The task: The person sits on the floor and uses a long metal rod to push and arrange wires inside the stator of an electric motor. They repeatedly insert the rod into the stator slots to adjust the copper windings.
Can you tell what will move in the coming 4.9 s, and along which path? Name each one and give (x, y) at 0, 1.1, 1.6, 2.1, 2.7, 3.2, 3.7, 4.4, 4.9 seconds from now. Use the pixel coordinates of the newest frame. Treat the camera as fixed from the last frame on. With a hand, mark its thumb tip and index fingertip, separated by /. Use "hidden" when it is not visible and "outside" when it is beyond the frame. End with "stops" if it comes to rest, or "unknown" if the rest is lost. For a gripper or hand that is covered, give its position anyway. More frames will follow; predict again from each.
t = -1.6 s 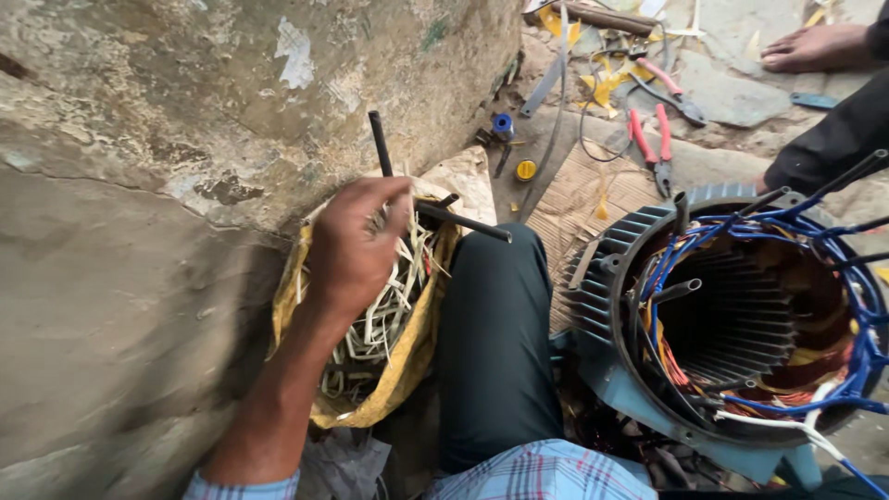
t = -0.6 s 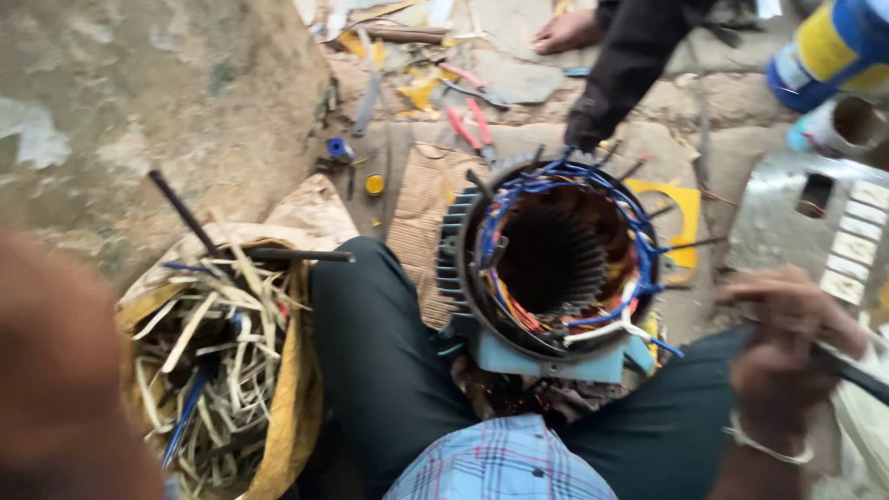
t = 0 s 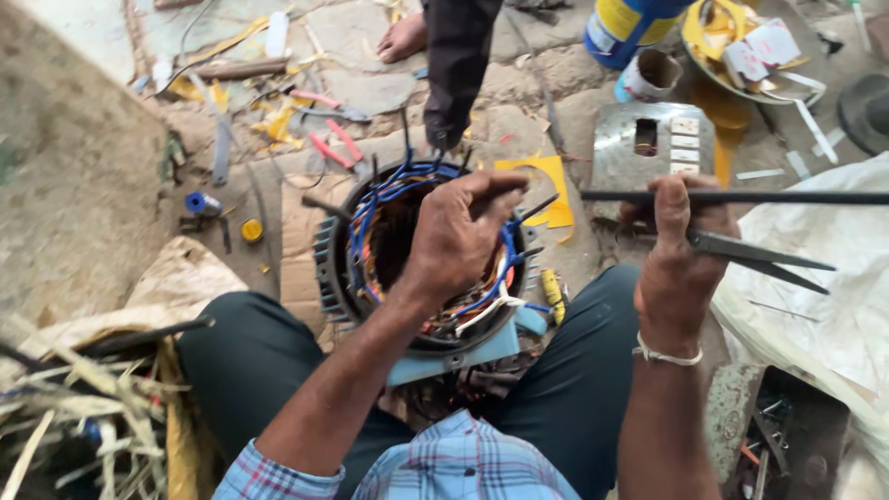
metal scissors: (750, 256) (634, 240) (614, 217) (593, 219) (614, 193) (573, 205) (719, 251) (513, 278) (495, 299)
black insulating sleeve tube: (736, 196) (712, 182) (674, 152) (653, 163) (655, 136) (629, 156) (608, 169) (455, 185) (427, 170)
left hand: (517, 198)/(523, 182) (529, 211)/(531, 207) (516, 217)/(528, 207) (510, 231)/(535, 205) (524, 227)/(532, 198) (487, 213)/(504, 198) (561, 223)/(559, 190) (502, 211)/(492, 199) (492, 201)/(491, 198)
right hand: (676, 174)/(663, 182) (579, 201)/(583, 196) (559, 194)/(565, 191) (547, 210)/(543, 201) (564, 200)/(561, 189) (538, 210)/(539, 203) (662, 225)/(634, 228) (503, 341)/(511, 283) (479, 365)/(471, 312)

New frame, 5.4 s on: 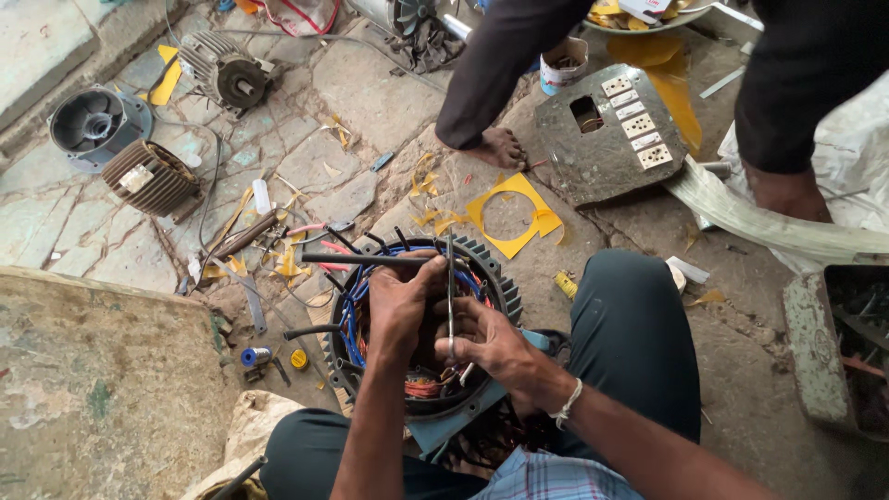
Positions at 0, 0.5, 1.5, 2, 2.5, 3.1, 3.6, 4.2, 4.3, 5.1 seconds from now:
metal scissors: (451, 308) (452, 299) (444, 314) (610, 260) (613, 262) (587, 286) (587, 285) (574, 286) (597, 280) (539, 306)
black insulating sleeve tube: (372, 260) (372, 255) (348, 270) (520, 258) (574, 257) (557, 249) (556, 246) (556, 241) (570, 239) (509, 276)
left hand: (441, 261)/(438, 258) (439, 258)/(441, 255) (426, 271)/(426, 277) (486, 285)/(476, 269) (486, 289)/(480, 283) (480, 288)/(480, 288) (486, 291)/(486, 290) (480, 292)/(481, 285) (484, 296)/(484, 282) (467, 297)/(472, 275)
right hand: (440, 349)/(434, 311) (443, 340)/(431, 308) (443, 369)/(434, 326) (524, 288)/(532, 263) (529, 273)/(534, 262) (520, 277)/(518, 265) (517, 274)/(517, 263) (513, 279)/(511, 269) (526, 265)/(526, 255) (487, 299)/(484, 284)

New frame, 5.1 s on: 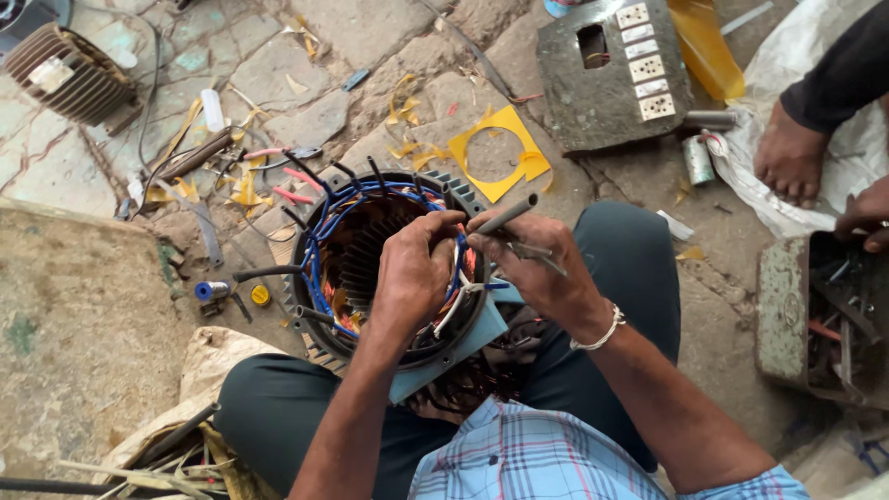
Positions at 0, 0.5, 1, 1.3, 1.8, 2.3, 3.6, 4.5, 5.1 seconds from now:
metal scissors: (533, 254) (504, 243) (510, 246) (540, 245) (481, 201) (521, 246) (586, 218) (466, 330) (440, 278)
black insulating sleeve tube: (503, 218) (498, 207) (435, 183) (481, 191) (477, 173) (504, 211) (402, 185) (382, 219) (381, 239)
left hand: (451, 238)/(459, 214) (475, 232)/(479, 208) (464, 213)/(459, 198) (476, 229)/(470, 204) (467, 235)/(453, 229) (469, 238)/(453, 235) (435, 217)/(419, 207) (420, 224)/(419, 214) (425, 242)/(425, 233)
right hand: (476, 243)/(473, 226) (473, 246)/(465, 230) (471, 246)/(464, 225) (481, 240)/(481, 212) (452, 216)/(459, 199) (479, 232)/(480, 221) (551, 256)/(551, 227) (469, 407)/(453, 349) (424, 334)/(420, 283)

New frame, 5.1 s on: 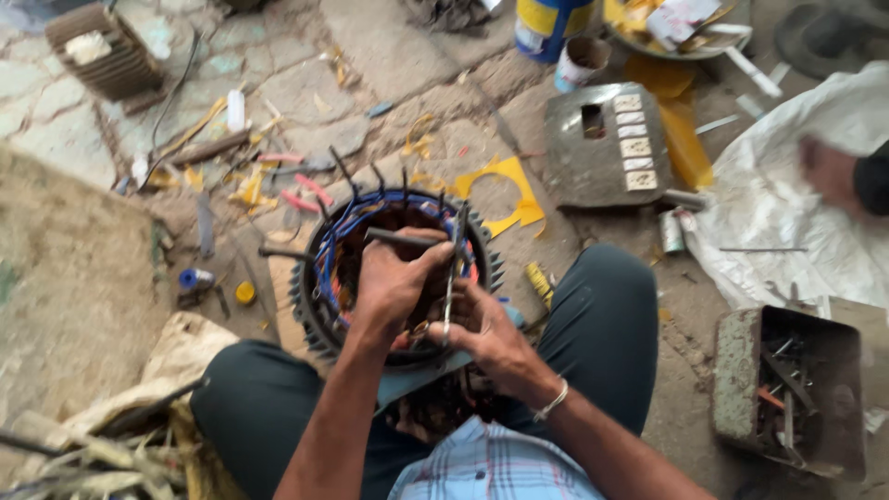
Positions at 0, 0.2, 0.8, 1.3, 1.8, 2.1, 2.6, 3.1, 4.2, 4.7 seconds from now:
metal scissors: (453, 285) (450, 285) (456, 302) (631, 327) (644, 336) (632, 354) (610, 343) (596, 349) (554, 314) (572, 337)
black insulating sleeve tube: (406, 240) (402, 241) (393, 245) (534, 271) (588, 298) (574, 315) (560, 310) (551, 310) (523, 301) (501, 303)
left hand: (446, 249)/(445, 243) (447, 249)/(446, 244) (432, 254)/(428, 248) (500, 294)/(497, 276) (512, 311)/(507, 299) (497, 304)/(496, 292) (469, 313)/(483, 280) (455, 317)/(470, 281) (478, 310)/(481, 293) (468, 323)/(450, 267)
right hand: (433, 332)/(431, 288) (434, 331)/(430, 289) (442, 363)/(433, 317) (546, 300)/(556, 280) (568, 300)/(565, 285) (548, 313)/(549, 304) (536, 312)/(533, 299) (525, 312)/(525, 295) (495, 298)/(501, 298) (513, 309)/(510, 293)

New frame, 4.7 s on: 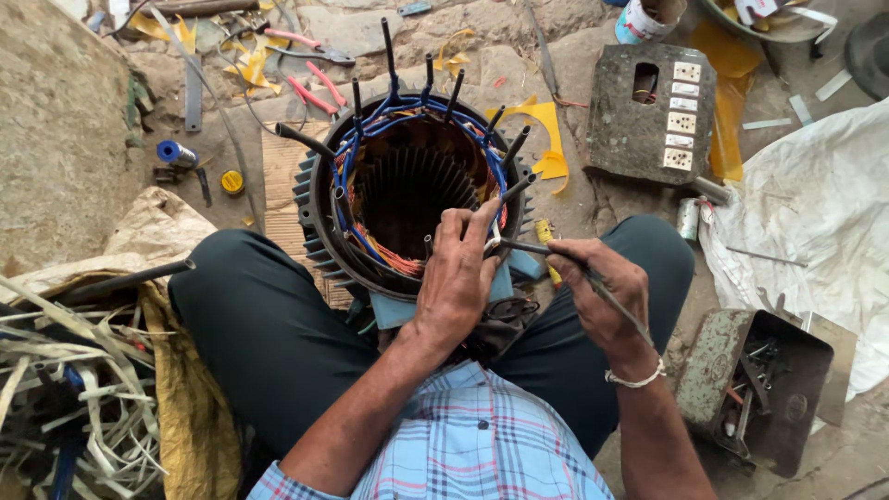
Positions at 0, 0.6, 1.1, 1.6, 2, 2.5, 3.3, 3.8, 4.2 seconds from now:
metal scissors: (611, 300) (608, 290) (563, 198) (589, 206) (645, 223) (632, 225) (554, 236) (602, 231) (628, 244)
black insulating sleeve tube: (539, 250) (539, 247) (515, 219) (524, 210) (516, 208) stops
black insulating sleeve tube: (128, 281) (128, 281) (128, 281) (128, 281) (128, 281) (128, 281) (128, 281) (180, 252) (176, 234)
left hand: (494, 263)/(494, 198) (507, 254)/(503, 230) (507, 238)/(495, 208) (520, 239)/(496, 195) (497, 257)/(490, 243) (203, 318)/(151, 294) outside (183, 265)/(170, 239) (173, 242)/(165, 224)
right hand: (553, 259)/(554, 241) (543, 256)/(543, 241) (518, 204)/(515, 205) (545, 201)/(555, 189) (580, 197)/(567, 193) (580, 188)/(567, 190) (555, 195)/(546, 186) (571, 210)/(561, 209) (558, 214)/(539, 209)

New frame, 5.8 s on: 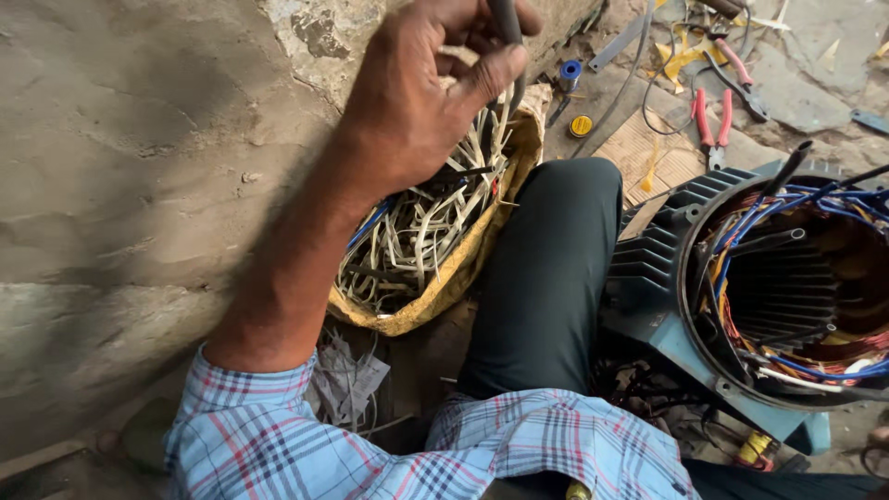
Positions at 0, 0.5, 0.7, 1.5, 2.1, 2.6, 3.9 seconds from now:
black insulating sleeve tube: (508, 35) (528, 47) (538, 54) outside outside outside outside
left hand: (526, 50)/(526, 29) (503, 55)/(544, 44) (474, 61)/(527, 61) unknown
right hand: outside/(886, 397) (888, 419)/(872, 402) (875, 425)/(861, 406) outside/(875, 421) outside outside outside

